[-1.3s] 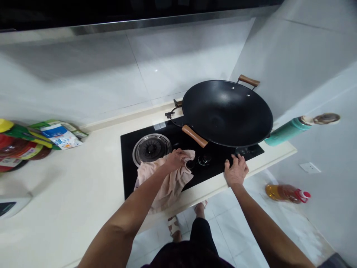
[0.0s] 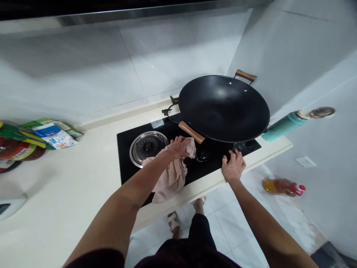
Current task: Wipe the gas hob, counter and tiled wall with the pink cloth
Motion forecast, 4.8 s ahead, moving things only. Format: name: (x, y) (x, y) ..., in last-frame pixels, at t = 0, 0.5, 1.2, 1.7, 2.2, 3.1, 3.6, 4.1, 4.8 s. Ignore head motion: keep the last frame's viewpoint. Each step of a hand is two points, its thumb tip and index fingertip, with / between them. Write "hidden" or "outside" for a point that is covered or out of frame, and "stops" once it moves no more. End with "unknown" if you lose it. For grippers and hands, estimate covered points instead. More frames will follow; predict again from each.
pink cloth: (171, 176) (160, 175) (168, 188) (159, 189) (162, 188) (165, 185) (166, 187) (162, 185) (166, 191)
left hand: (187, 155)/(190, 142) (184, 167)/(183, 157) (198, 177)/(194, 166) (182, 175)/(180, 165) (186, 171)/(184, 158) (188, 170)/(187, 159) (188, 169)/(186, 159) (185, 173)/(182, 162) (134, 204)/(135, 195)
right hand: (225, 156)/(228, 152) (225, 157)/(228, 152) (225, 157)/(229, 152) (225, 157)/(228, 152) (225, 157)/(228, 152) (225, 157)/(229, 152) (225, 157)/(229, 152) (227, 159)/(229, 153) (195, 169)/(193, 164)

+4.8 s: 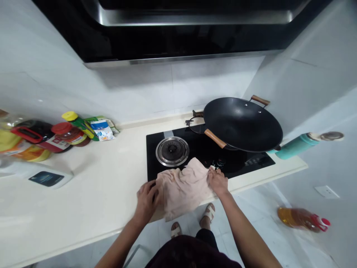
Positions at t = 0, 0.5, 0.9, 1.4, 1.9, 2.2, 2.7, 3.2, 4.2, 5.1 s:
pink cloth: (185, 188) (186, 188) (190, 186) (190, 187) (187, 188) (189, 186) (188, 186) (201, 184) (218, 183) (196, 190)
left hand: (158, 192)/(159, 185) (171, 195)/(171, 183) (180, 214)/(182, 200) (175, 193)/(174, 185) (174, 191)/(173, 184) (174, 191)/(172, 183) (174, 191)/(172, 183) (196, 200)/(194, 190) (207, 198)/(210, 193) (175, 190)/(175, 186)

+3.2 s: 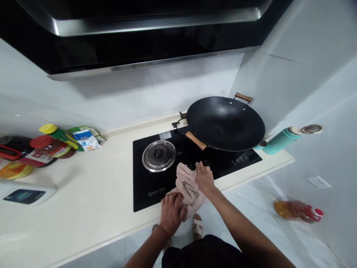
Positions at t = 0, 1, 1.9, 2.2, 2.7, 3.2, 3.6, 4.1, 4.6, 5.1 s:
pink cloth: (189, 188) (206, 186) (182, 196) (192, 197) (222, 185) (225, 183) (212, 192) (143, 221) (122, 230) (125, 230)
left hand: (182, 205)/(181, 195) (195, 202)/(198, 197) (159, 198)/(161, 193) (167, 195)/(168, 192) (200, 184)/(203, 178) (218, 199)/(221, 187) (203, 209)/(203, 196) (137, 235)/(134, 217) (126, 237)/(120, 220) (142, 230)/(138, 215)
right hand: (199, 175)/(196, 165) (208, 197)/(208, 184) (204, 195)/(203, 187) (216, 198)/(218, 198) (242, 174)/(244, 170) (238, 173)/(238, 173) (222, 186)/(222, 182) (155, 220)/(157, 210) (131, 237)/(133, 217) (140, 231)/(142, 214)

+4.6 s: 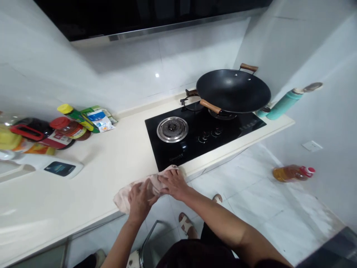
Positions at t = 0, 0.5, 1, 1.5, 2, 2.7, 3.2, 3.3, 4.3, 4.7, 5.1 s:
pink cloth: (151, 187) (154, 186) (189, 170) (154, 187) (155, 187) (197, 167) (189, 172) (187, 172) (173, 177) (203, 161) (214, 155)
left hand: (155, 192)/(147, 180) (168, 186)/(162, 176) (195, 181)/(191, 166) (160, 193)/(156, 181) (165, 191)/(159, 179) (202, 177)/(195, 161) (186, 184)/(183, 170) (183, 185)/(180, 171) (174, 187)/(168, 173) (205, 172)/(197, 158) (215, 163)/(207, 152)
right hand: (160, 191)/(158, 177) (167, 186)/(166, 174) (195, 168)/(196, 160) (162, 185)/(165, 175) (165, 187)/(166, 175) (209, 164)/(205, 155) (204, 171)/(197, 161) (203, 172)/(194, 162) (191, 169)/(184, 166) (222, 156)/(211, 151) (240, 145)/(235, 140)

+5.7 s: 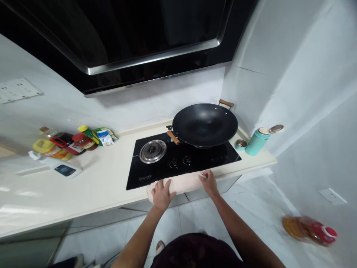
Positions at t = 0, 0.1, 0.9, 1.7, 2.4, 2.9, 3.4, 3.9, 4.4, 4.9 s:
pink cloth: (180, 185) (180, 184) (181, 184) (210, 207) (211, 202) (196, 201) (159, 210) (159, 208) (200, 193) (201, 194)
left hand: (173, 193)/(170, 180) (172, 193)/(170, 180) (171, 195)/(170, 181) (208, 208)/(208, 207) (209, 195)/(211, 196) (193, 200)/(192, 201) (158, 199)/(163, 202) (157, 206)/(161, 204) (197, 198)/(198, 194) (198, 199)/(199, 196)
right hand: (201, 176)/(202, 174) (202, 176)/(203, 174) (204, 173)/(204, 174) (209, 173)/(207, 175) (209, 171)/(209, 173) (200, 174)/(200, 178) (165, 185)/(164, 187) (166, 183)/(166, 185) (202, 171)/(204, 174) (201, 176)/(205, 175)

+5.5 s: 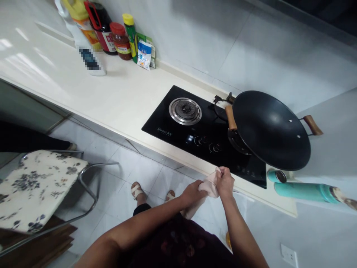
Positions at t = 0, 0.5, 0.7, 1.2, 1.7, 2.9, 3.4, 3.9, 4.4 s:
pink cloth: (207, 188) (208, 187) (209, 185) (201, 183) (171, 171) (198, 177) (207, 183) (164, 168) (142, 161)
left hand: (206, 193)/(205, 186) (208, 190)/(207, 186) (207, 189)/(206, 184) (195, 185)/(196, 181) (164, 172)/(167, 170) (195, 181)/(195, 176) (200, 186)/(202, 183) (156, 169)/(160, 169) (136, 164)/(139, 165)
right hand: (218, 170)/(216, 169) (220, 169)/(217, 170) (219, 168)/(219, 169) (219, 167)/(218, 171) (188, 152)/(187, 158) (210, 163)/(210, 168) (226, 172)/(226, 176) (189, 154)/(186, 159) (169, 144)/(167, 148)

